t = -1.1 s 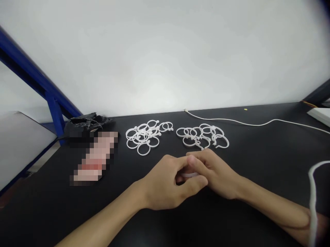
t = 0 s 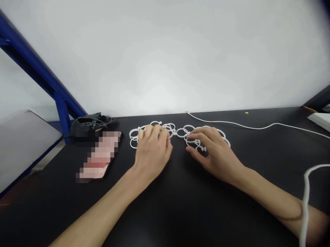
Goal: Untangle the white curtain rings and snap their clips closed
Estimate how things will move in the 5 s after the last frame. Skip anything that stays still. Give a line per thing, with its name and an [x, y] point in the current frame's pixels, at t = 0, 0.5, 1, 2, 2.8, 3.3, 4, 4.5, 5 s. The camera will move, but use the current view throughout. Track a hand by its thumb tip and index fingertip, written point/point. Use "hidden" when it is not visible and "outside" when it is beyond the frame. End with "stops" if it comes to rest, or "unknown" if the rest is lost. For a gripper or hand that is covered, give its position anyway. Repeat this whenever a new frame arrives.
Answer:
white curtain ring: hidden hidden hidden [180, 140] [199, 139] hidden hidden hidden hidden
white curtain ring: hidden hidden hidden hidden hidden hidden [199, 160] [203, 131] hidden
left hand: [168, 139]/[168, 141] [198, 170]/[178, 175] [170, 140]/[171, 132] [179, 144]/[180, 146] [175, 138]/[177, 135] [177, 123]/[177, 126] [197, 147]/[193, 162] [156, 135]/[158, 138] [191, 153]/[188, 161]
right hand: [190, 148]/[187, 141] [192, 172]/[205, 188] [194, 139]/[198, 141] [190, 149]/[187, 140] [194, 142]/[201, 146] [205, 133]/[203, 129] [194, 164]/[204, 169] [201, 133]/[201, 128] [189, 153]/[198, 163]

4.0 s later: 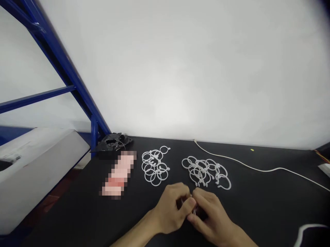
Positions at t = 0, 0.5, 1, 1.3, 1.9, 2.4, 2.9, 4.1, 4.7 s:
white curtain ring: [193, 206] [203, 173] hidden hidden hidden hidden hidden hidden hidden
white curtain ring: hidden hidden [188, 194] [193, 186] [202, 174] hidden hidden hidden hidden
white curtain ring: [162, 175] [162, 175] [162, 175] [162, 175] [162, 172] [188, 184] [198, 207] [201, 174] hidden
left hand: [193, 195]/[190, 204] [163, 168]/[164, 170] [189, 195]/[186, 202] [192, 193]/[180, 208] [167, 174]/[166, 177] [185, 184]/[184, 190] [195, 199]/[183, 221] [164, 170]/[167, 170] [186, 188]/[183, 187]
right hand: [189, 211]/[196, 214] [200, 174]/[201, 169] [188, 194]/[194, 204] [186, 205]/[195, 215] [198, 174]/[201, 172] [191, 190]/[189, 183] [184, 207]/[200, 214] [198, 177]/[198, 171] [185, 193]/[182, 186]

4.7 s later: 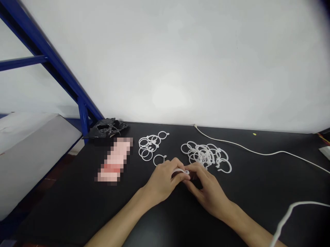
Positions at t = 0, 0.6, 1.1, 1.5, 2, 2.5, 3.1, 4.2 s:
white curtain ring: [181, 172] [186, 179] [194, 189] [194, 190] hidden hidden [190, 180] hidden
white curtain ring: [159, 160] [159, 160] [159, 160] [159, 160] [159, 160] [159, 160] [159, 160] [179, 175]
left hand: [187, 173]/[184, 172] [188, 174]/[186, 182] [197, 183]/[182, 198] [196, 183]/[188, 199] [197, 187]/[192, 200] [194, 189]/[188, 201] [185, 168]/[184, 176] [175, 167]/[177, 169]
right hand: [186, 178]/[183, 172] [187, 176]/[188, 176] [185, 197]/[198, 198] [183, 196]/[199, 196] [183, 195]/[198, 196] [182, 196]/[197, 196] [193, 181]/[200, 191] [194, 163]/[198, 145]

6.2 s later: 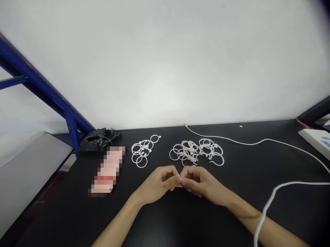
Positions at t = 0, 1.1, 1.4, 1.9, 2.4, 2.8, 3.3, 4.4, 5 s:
white curtain ring: [180, 182] [183, 183] [182, 179] [203, 149] hidden hidden hidden hidden hidden
white curtain ring: [154, 139] [154, 139] [154, 139] [155, 139] [179, 169] [183, 178] [184, 179] [181, 182] [194, 152]
left hand: [183, 177]/[177, 185] [187, 182]/[175, 195] [183, 174]/[179, 184] [159, 142]/[160, 144] [181, 172]/[178, 179] [185, 181]/[186, 191] [189, 181]/[189, 193] [189, 187]/[177, 194] [151, 154]/[155, 146]
right hand: [180, 181]/[182, 185] [179, 188]/[190, 194] [182, 180]/[186, 186] [198, 152]/[195, 150] [184, 171]/[187, 173] [181, 173]/[188, 184] [182, 178]/[192, 190] [182, 180]/[192, 195] [193, 156]/[191, 157]

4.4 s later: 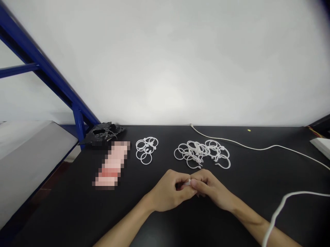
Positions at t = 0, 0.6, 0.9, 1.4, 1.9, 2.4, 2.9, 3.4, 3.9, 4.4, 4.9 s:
white curtain ring: [187, 183] [201, 153] [208, 151] hidden hidden hidden hidden hidden hidden hidden hidden
white curtain ring: hidden hidden hidden [162, 147] [162, 149] [183, 174] [191, 191] [195, 163] [202, 153] hidden hidden
white curtain ring: hidden hidden hidden [152, 143] [152, 143] [152, 143] [152, 143] [152, 143] [149, 142] [187, 175] [190, 184]
left hand: [197, 189]/[184, 194] [156, 152]/[161, 143] [153, 149]/[157, 144] [162, 153]/[164, 152] [167, 155]/[168, 154] [192, 176]/[182, 176] [196, 184]/[189, 198] [167, 158]/[172, 152] [150, 146]/[151, 146] [185, 175]/[186, 179] [192, 173]/[188, 187]
right hand: [190, 181]/[199, 197] [201, 157]/[198, 158] [204, 151]/[204, 147] [193, 166]/[190, 160] [189, 171]/[185, 167] [187, 172]/[183, 172] [188, 175]/[192, 195] [195, 165]/[201, 173] [199, 155]/[200, 150] [186, 176]/[187, 174] [185, 187]/[197, 190]

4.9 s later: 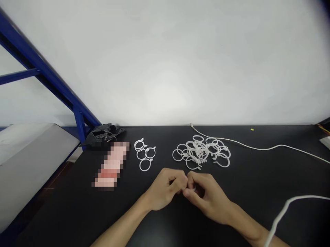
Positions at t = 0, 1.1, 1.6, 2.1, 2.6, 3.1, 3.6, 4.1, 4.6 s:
white curtain ring: [150, 153] [150, 153] [150, 153] [150, 153] [150, 153] [156, 154] [179, 173] [181, 185] [197, 153]
left hand: [188, 174]/[185, 189] [150, 150]/[152, 145] [150, 151]/[152, 149] [150, 150]/[152, 150] [150, 150]/[152, 153] [153, 149]/[155, 150] [180, 171]/[178, 172] [181, 177]/[172, 195] [141, 147]/[143, 146]
right hand: [182, 189]/[194, 192] [192, 159]/[193, 143] [194, 156]/[196, 153] [195, 145]/[196, 140] [193, 152]/[192, 140] [189, 159]/[189, 145] [180, 173]/[181, 178] [179, 188]/[190, 196] [195, 154]/[194, 148]

